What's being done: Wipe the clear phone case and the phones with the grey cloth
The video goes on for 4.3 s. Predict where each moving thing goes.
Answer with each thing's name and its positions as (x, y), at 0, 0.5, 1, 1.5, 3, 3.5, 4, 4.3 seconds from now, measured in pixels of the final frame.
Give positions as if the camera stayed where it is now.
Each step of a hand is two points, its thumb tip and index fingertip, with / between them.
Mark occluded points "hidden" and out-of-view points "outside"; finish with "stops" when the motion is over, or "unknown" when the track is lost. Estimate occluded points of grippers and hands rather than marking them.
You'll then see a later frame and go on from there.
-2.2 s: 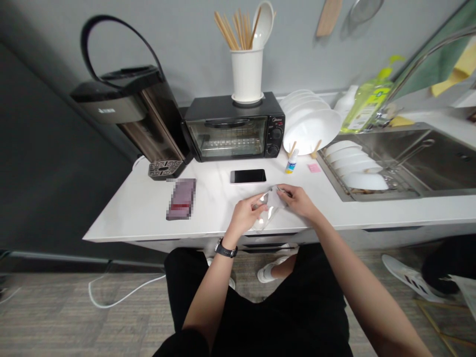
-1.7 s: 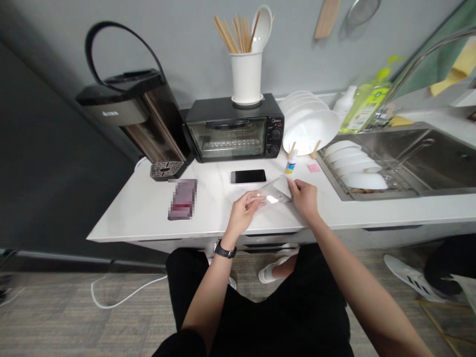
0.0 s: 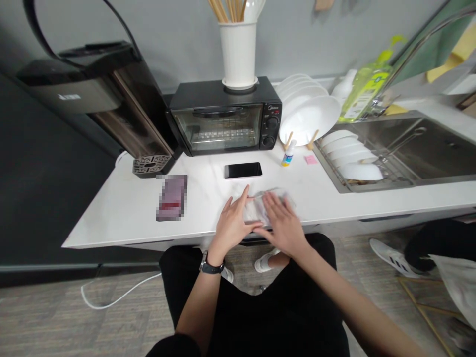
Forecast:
clear phone case: (258, 207) (270, 205) (257, 212) (264, 210) (265, 212) (266, 210) (263, 210) (262, 212)
grey cloth: (274, 203) (255, 214) (272, 210) (283, 206) (281, 208) (283, 206) (275, 206) (279, 207)
right hand: (265, 230)/(267, 200) (261, 237)/(260, 207) (264, 235)/(263, 208) (276, 228)/(276, 204) (278, 226)/(285, 200) (284, 220)/(285, 201) (273, 222)/(275, 204) (272, 227)/(273, 202)

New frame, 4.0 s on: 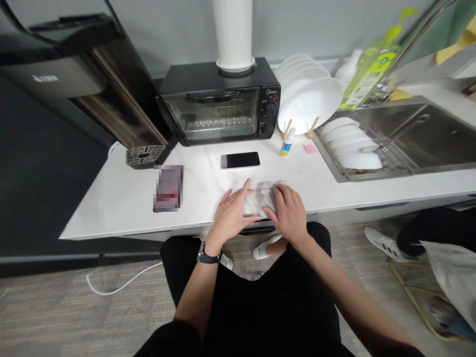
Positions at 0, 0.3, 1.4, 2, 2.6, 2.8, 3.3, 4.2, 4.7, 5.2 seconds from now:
clear phone case: (258, 200) (257, 202) (258, 200) (271, 199) (258, 201) (271, 199) (270, 198) (271, 197) (259, 200) (262, 199)
grey cloth: (271, 195) (274, 197) (275, 195) (253, 204) (276, 196) (255, 205) (250, 204) (251, 204) (275, 192) (284, 190)
right hand: (268, 212)/(271, 194) (267, 217)/(269, 192) (268, 222)/(270, 192) (255, 233)/(260, 198) (271, 220)/(275, 191) (257, 231)/(263, 196) (250, 232)/(256, 196) (252, 231)/(257, 198) (266, 214)/(274, 187) (269, 213)/(278, 187)

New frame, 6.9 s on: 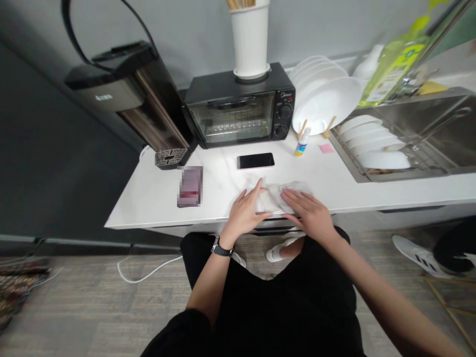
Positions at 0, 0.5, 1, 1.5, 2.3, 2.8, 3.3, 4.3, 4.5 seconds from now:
clear phone case: (271, 198) (260, 192) (256, 186) (265, 189) (265, 189) hidden hidden hidden hidden
grey cloth: (290, 195) (295, 192) (290, 193) (304, 182) (303, 181) (280, 209) (273, 209) (255, 185) (253, 187)
pink phone with black screen: (256, 161) (256, 161) (256, 161) (261, 156) (261, 185) (253, 184) (253, 184) (247, 194) (246, 195)
left hand: (270, 214)/(262, 181) (239, 192)/(244, 191) (248, 198)/(243, 176) (256, 165)/(254, 156) (253, 186)/(252, 175) (280, 195)/(280, 193) (266, 191)/(270, 190) (249, 205)/(237, 180) (248, 204)/(237, 180)
right hand: (286, 216)/(282, 198) (291, 199)/(292, 182) (298, 189)/(290, 183) (322, 178)/(314, 180) (313, 183)/(314, 172) (294, 198)/(291, 204) unknown

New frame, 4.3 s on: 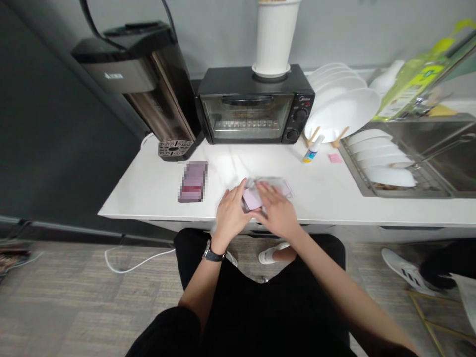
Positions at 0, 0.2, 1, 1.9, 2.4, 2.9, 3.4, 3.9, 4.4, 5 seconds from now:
grey cloth: (269, 189) (267, 192) (267, 199) (274, 190) (270, 192) (262, 199) (262, 205) (263, 200) (263, 200) (269, 193)
pink phone with black screen: (257, 197) (256, 199) (263, 194) (262, 196) (269, 194) (277, 192) (277, 191) (279, 192) (280, 190) (274, 190)
right hand: (258, 216)/(259, 189) (259, 215)/(257, 191) (273, 213)/(267, 195) (276, 204)/(274, 185) (270, 211)/(270, 189) (261, 221)/(260, 199) (264, 222)/(262, 199) (267, 220)/(264, 198) (270, 219)/(265, 197) (268, 214)/(271, 188)

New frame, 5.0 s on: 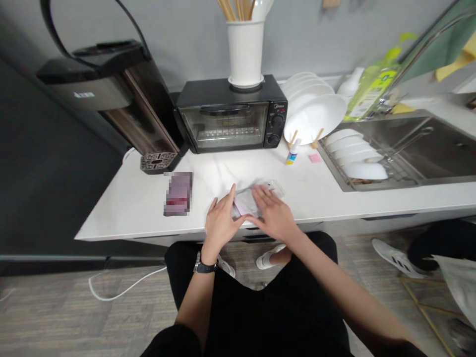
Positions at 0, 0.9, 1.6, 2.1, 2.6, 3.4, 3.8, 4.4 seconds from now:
grey cloth: (254, 198) (251, 195) (242, 207) (286, 202) (292, 189) (303, 168) (303, 176) (256, 193)
pink phone with black screen: (259, 195) (266, 190) (260, 195) (258, 198) (264, 196) (260, 193) (258, 192) (248, 201)
left hand: (249, 216)/(236, 188) (249, 215)/(237, 188) (244, 215)/(239, 189) (252, 215)/(240, 193) (250, 207)/(245, 196) (246, 205)/(244, 195) (244, 207)/(243, 195) (243, 210)/(247, 203)
right hand: (254, 220)/(255, 194) (251, 222)/(254, 193) (241, 239)/(241, 208) (295, 208)/(289, 196) unknown

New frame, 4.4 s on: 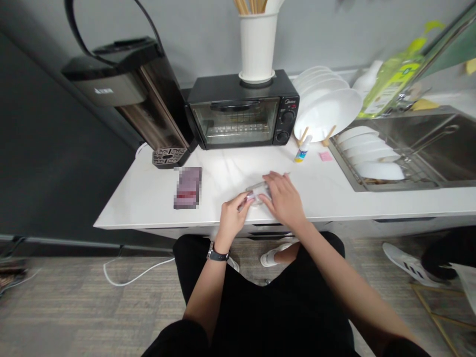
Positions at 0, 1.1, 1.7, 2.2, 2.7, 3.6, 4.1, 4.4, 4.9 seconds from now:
grey cloth: (263, 189) (249, 197) (258, 195) (257, 195) (247, 196) (245, 199) (252, 194) (255, 195) (249, 199)
pink phone with black screen: (254, 197) (272, 183) hidden hidden (273, 184) (271, 184) (276, 183) (277, 182) (276, 188)
right hand: (258, 205)/(258, 183) (250, 212)/(251, 189) (262, 194)/(261, 189) (260, 190)/(258, 183) (255, 198)/(257, 191) (252, 206)/(253, 188) (255, 204)/(255, 187) (259, 195)/(260, 188) (253, 204)/(254, 195)

